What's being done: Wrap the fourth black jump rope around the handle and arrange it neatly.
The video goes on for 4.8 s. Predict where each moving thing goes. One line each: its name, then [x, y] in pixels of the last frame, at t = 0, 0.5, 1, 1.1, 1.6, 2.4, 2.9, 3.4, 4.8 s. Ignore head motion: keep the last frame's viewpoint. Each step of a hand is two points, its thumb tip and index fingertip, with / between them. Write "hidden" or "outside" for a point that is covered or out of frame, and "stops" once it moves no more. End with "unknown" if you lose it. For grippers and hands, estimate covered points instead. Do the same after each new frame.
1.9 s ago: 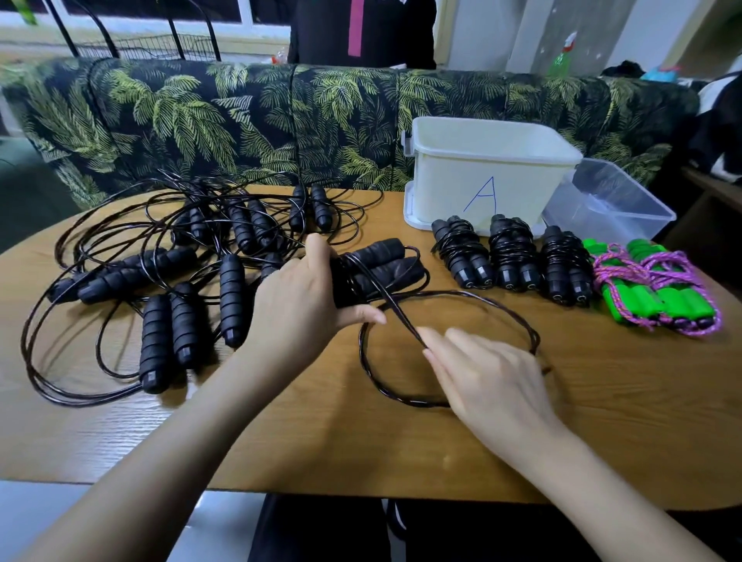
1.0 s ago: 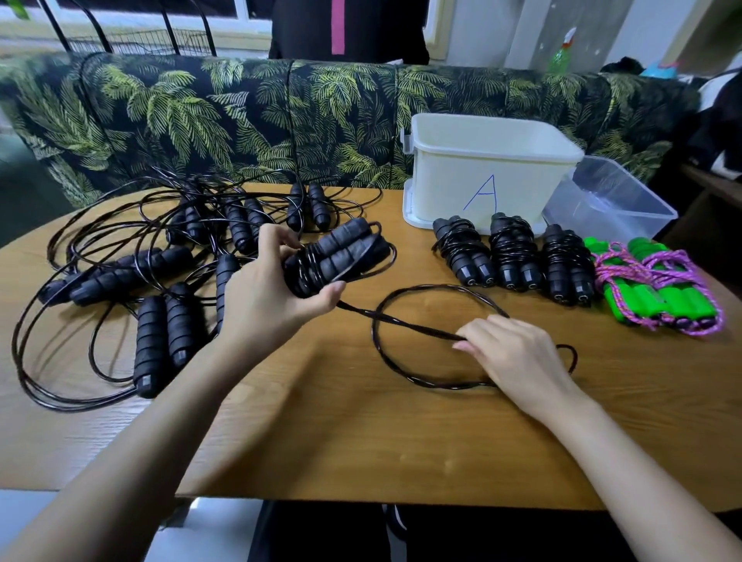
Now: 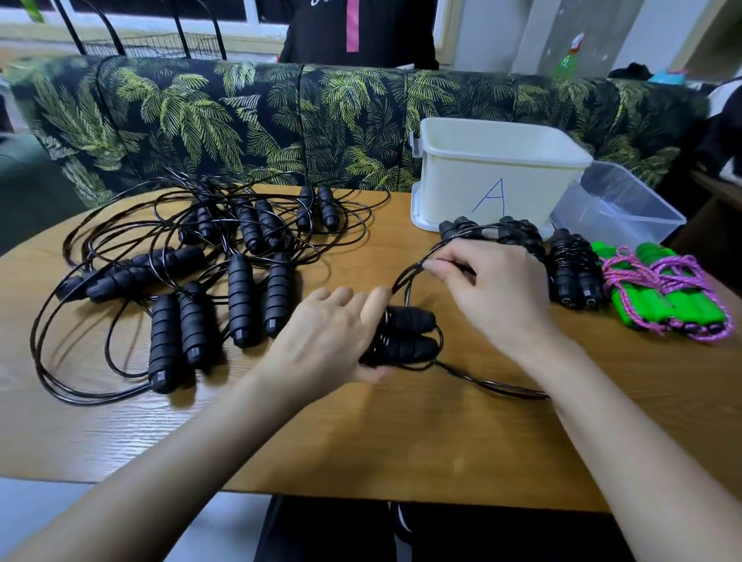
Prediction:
black jump rope with foam handles: [383, 336] [378, 300] [389, 298] [391, 302] [397, 298] [437, 236] [425, 250] [427, 253] [420, 267]
left hand: [391, 370]/[370, 296] [403, 344]/[353, 261] [410, 320]/[383, 285] [410, 322]/[386, 291] [347, 220]/[383, 268] [417, 266]/[407, 238] [424, 274]/[405, 249] [419, 268]/[396, 224] [409, 262]/[394, 220]
right hand: [427, 257]/[431, 266] [421, 344]/[403, 345] [397, 333]/[397, 333] [396, 327]/[408, 321] [415, 310]/[414, 252] [440, 251]/[468, 218] [402, 299]/[442, 218] [411, 287]/[440, 218] [431, 264]/[438, 228]

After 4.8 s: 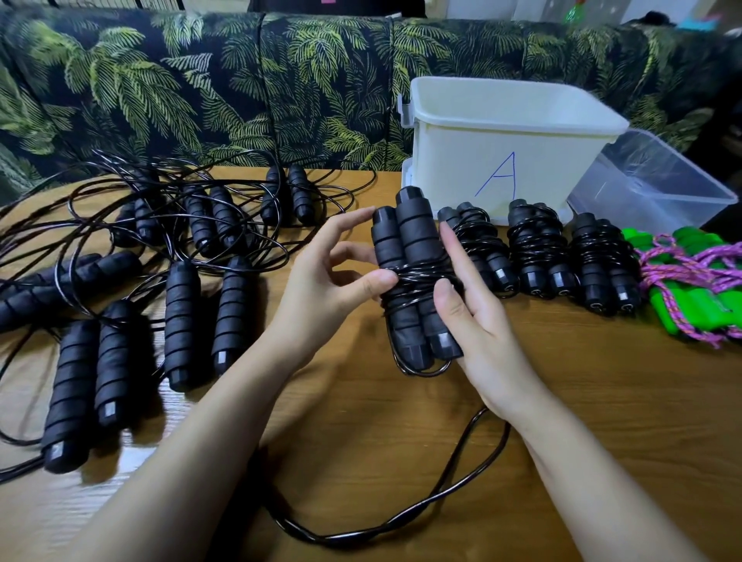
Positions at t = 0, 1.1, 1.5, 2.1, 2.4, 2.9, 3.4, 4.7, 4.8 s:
left hand: [399, 272]/[377, 213] [415, 299]/[390, 218] [398, 278]/[380, 217] [410, 276]/[383, 217] [409, 294]/[379, 216] [390, 263]/[366, 219] [414, 294]/[384, 223] [401, 281]/[378, 210] [405, 284]/[381, 214]
right hand: [431, 279]/[437, 223] [407, 322]/[441, 235] [409, 306]/[443, 225] [387, 316]/[426, 234] [401, 311]/[437, 226] [420, 291]/[441, 226] [376, 338]/[440, 226] [388, 322]/[427, 230] [385, 321]/[421, 233]

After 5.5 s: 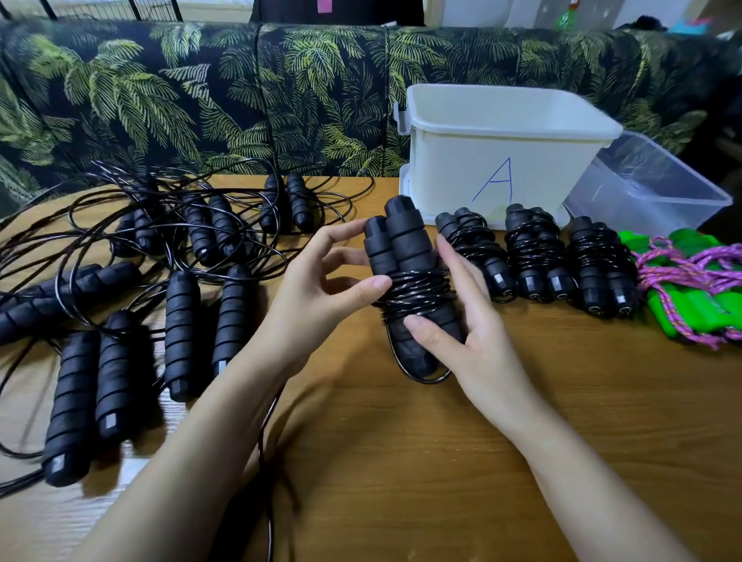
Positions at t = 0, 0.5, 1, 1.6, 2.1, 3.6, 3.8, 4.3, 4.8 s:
black jump rope with foam handles: [410, 287] [416, 291] [433, 295] [416, 291] [413, 291] [426, 278] [412, 282] [413, 289] [422, 291]
left hand: [387, 281]/[369, 230] [403, 291]/[379, 235] [406, 306]/[401, 235] [386, 282]/[383, 231] [394, 279]/[375, 235] [398, 287]/[381, 228] [389, 282]/[364, 222] [407, 290]/[382, 235] [395, 287]/[384, 233]
right hand: [404, 317]/[435, 238] [379, 335]/[431, 238] [407, 332]/[440, 251] [401, 325]/[421, 243] [409, 317]/[430, 245] [408, 318]/[448, 232] [395, 327]/[427, 238] [380, 336]/[419, 240] [403, 318]/[437, 234]

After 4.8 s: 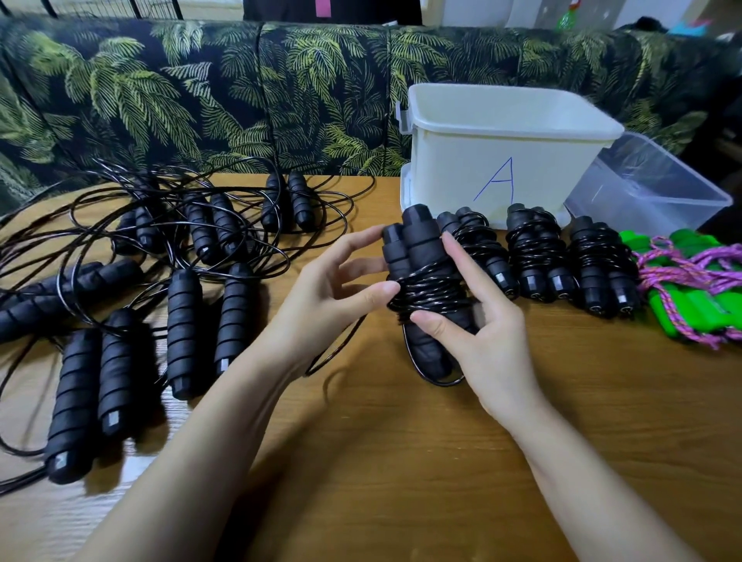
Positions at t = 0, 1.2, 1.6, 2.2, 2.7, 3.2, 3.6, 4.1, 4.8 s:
black jump rope with foam handles: [425, 290] [420, 289] [401, 298] [407, 299] [445, 283] [419, 292] [414, 296] [407, 297] [407, 307]
left hand: [399, 286]/[387, 232] [393, 293]/[379, 226] [397, 289]/[373, 231] [388, 284]/[375, 224] [408, 298]/[382, 226] [370, 265]/[377, 259] [368, 266]/[382, 253] [394, 267]/[371, 283] [361, 268]/[368, 263]
right hand: [407, 317]/[441, 233] [391, 339]/[426, 245] [383, 339]/[404, 247] [396, 333]/[400, 254] [430, 305]/[437, 241] [417, 312]/[418, 247] [421, 310]/[423, 246] [376, 345]/[418, 237] [396, 355]/[399, 274]

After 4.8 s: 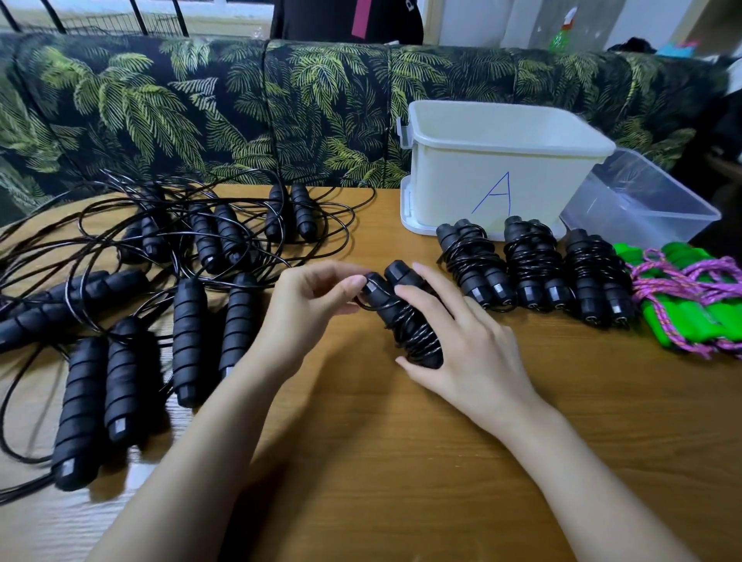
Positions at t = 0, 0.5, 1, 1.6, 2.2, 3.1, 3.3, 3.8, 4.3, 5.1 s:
black jump rope with foam handles: [408, 316] [407, 321] [411, 325] [409, 320] [402, 322] [393, 327] [393, 330] [419, 259] [426, 272] [444, 256]
left hand: [364, 278]/[370, 273] [369, 290]/[383, 282] [373, 281]/[389, 298] [375, 281]/[388, 270] [384, 287]/[390, 275] [375, 270]/[385, 275] [372, 274]/[399, 294] [339, 264]/[333, 247] [433, 267]/[405, 232] [440, 255]/[416, 219]
right hand: [397, 363]/[400, 284] [392, 374]/[400, 278] [400, 372]/[403, 279] [402, 367]/[402, 282] [384, 370]/[395, 274] [384, 373]/[391, 278] [382, 373]/[391, 274] [391, 284]/[438, 204] [484, 279]/[490, 238] [503, 279]/[512, 239]

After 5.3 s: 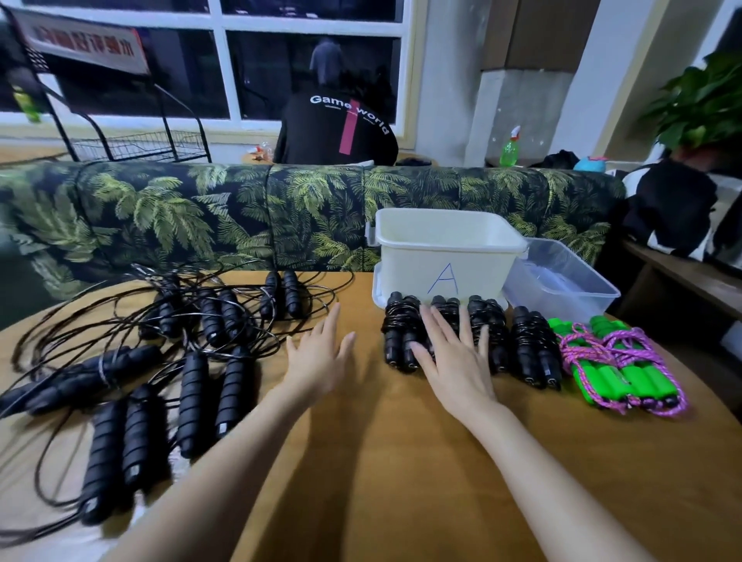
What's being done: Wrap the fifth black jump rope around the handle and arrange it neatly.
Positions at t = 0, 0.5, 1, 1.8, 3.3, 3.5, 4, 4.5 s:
black jump rope with foam handles: [215, 397] [218, 404] [253, 424] [353, 468] [327, 405] [326, 410] [321, 413] [327, 409]
left hand: [351, 330]/[333, 299] [213, 358]/[190, 329] [245, 391]/[232, 358] [314, 516]/[319, 439] [321, 428]/[327, 393] [312, 427]/[332, 397] [340, 455]/[332, 395] [321, 434]/[329, 389]
right hand: [411, 338]/[424, 301] [271, 379]/[236, 355] [301, 439]/[293, 420] [417, 495]/[413, 457] [395, 464]/[413, 469] [335, 510]/[357, 515] [318, 515]/[331, 520] [427, 455]/[445, 449]

